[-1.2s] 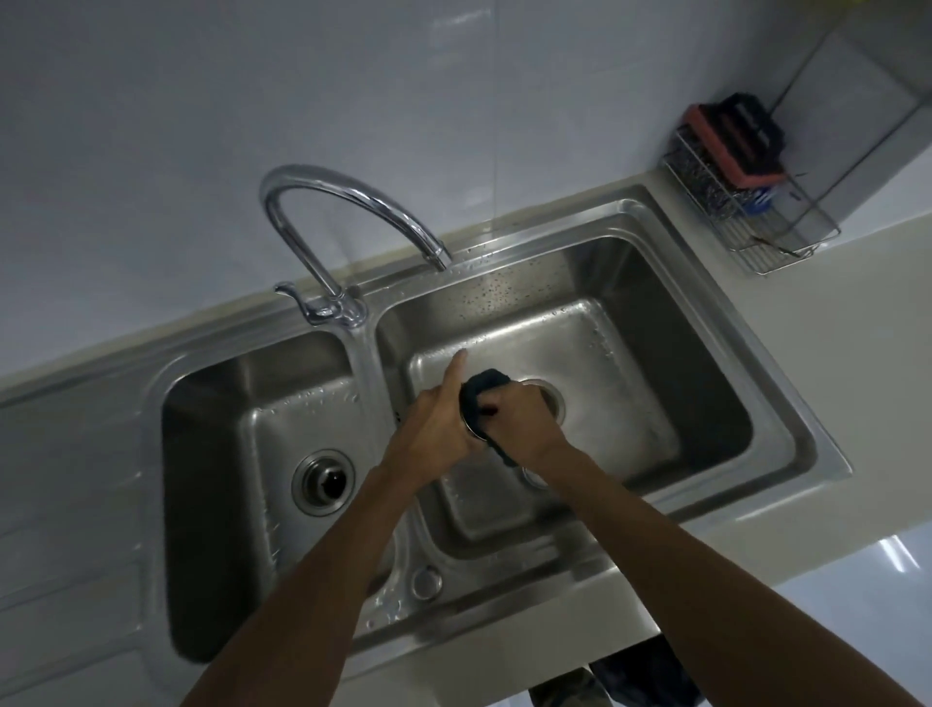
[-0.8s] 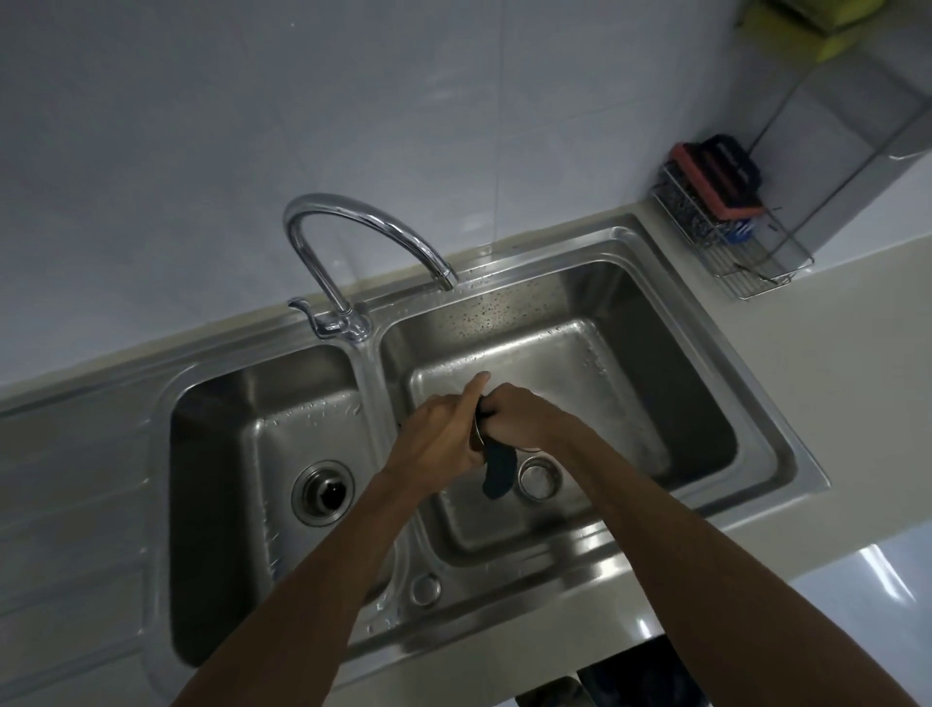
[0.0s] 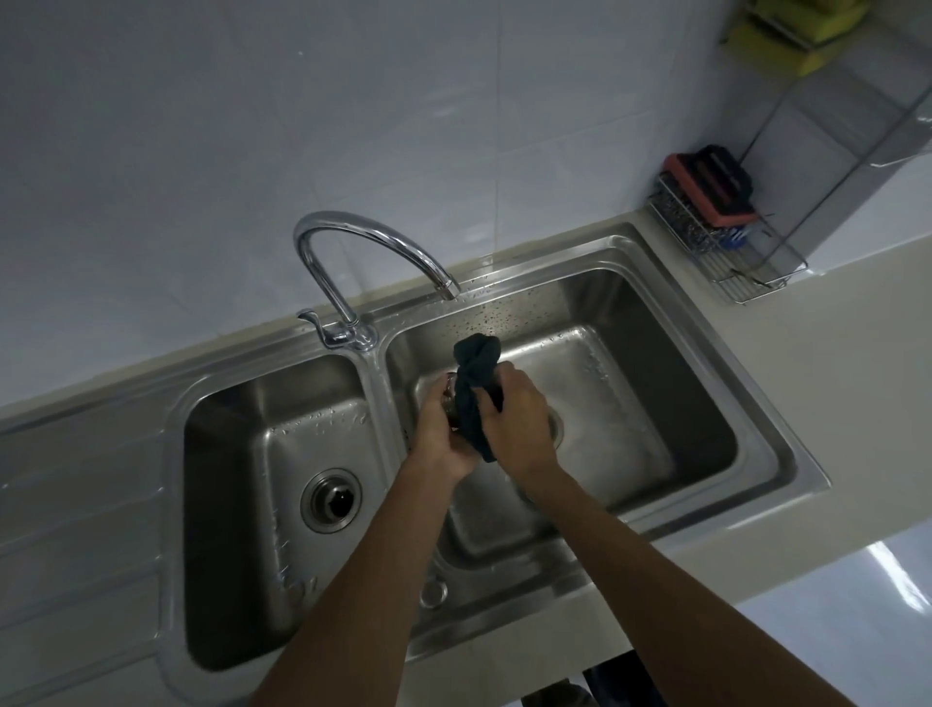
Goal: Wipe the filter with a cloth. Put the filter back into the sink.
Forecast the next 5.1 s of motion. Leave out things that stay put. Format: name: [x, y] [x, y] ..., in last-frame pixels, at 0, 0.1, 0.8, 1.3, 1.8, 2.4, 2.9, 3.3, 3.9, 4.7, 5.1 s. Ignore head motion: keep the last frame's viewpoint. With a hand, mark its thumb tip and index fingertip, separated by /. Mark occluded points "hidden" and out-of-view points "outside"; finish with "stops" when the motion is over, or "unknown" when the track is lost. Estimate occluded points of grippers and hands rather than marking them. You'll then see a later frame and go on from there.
dark teal cloth: [475, 386] [494, 394] [477, 400] [530, 416] [560, 457] [602, 437] [773, 344] [766, 375] [774, 383] stops
round metal sink filter: [451, 396] [467, 401] [458, 383] [475, 440] [491, 501] stops
round metal sink filter: [541, 485] [541, 485] [541, 485] [541, 485] [541, 485] [541, 485] [541, 485] [541, 485] [541, 485] [536, 475] [529, 427]
left hand: [461, 372]/[489, 385] [462, 377]/[485, 394] [460, 360]/[484, 382] [502, 449]/[468, 425] [493, 515]/[476, 476] [545, 473]/[506, 438] [716, 413]/[670, 369] [719, 420]/[671, 378] [565, 460]/[528, 421] [505, 506]/[480, 470] [505, 503]/[477, 467]
right hand: [482, 386]/[488, 383] [505, 379]/[509, 373] [473, 403]/[478, 391] [537, 399]/[543, 393] [566, 442]/[574, 435] [616, 421]/[622, 417] [814, 324]/[830, 302] [778, 397]/[783, 370] [587, 443]/[590, 401] [533, 473]/[535, 440] [530, 445]/[534, 404]

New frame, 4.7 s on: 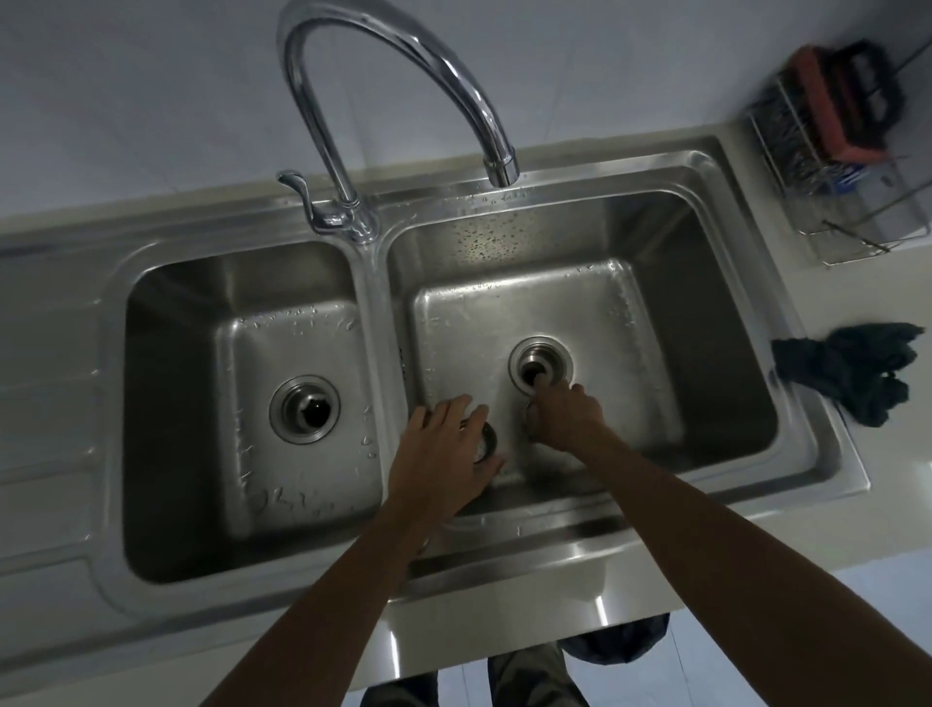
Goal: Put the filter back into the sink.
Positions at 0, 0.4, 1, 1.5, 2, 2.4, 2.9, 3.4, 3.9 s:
round metal sink filter: [482, 440] [482, 440] [482, 440] [483, 437] [484, 405] [484, 374] [277, 386] [279, 414] [288, 414]
round metal sink filter: [534, 418] [536, 365] stops
left hand: [503, 453]/[479, 408] [505, 450]/[477, 404] [506, 450]/[477, 399] [506, 449]/[477, 399] [505, 438]/[471, 394] [440, 455]/[400, 382] [222, 477]/[191, 409] [226, 480]/[193, 417] [225, 479]/[193, 418]
right hand: [534, 417]/[541, 381] [535, 386]/[548, 341] [534, 385]/[538, 352] [494, 452]/[473, 394] [482, 448]/[469, 407] [475, 410]/[482, 339] [266, 417]/[281, 352] [274, 437]/[287, 385] [286, 444]/[299, 390]

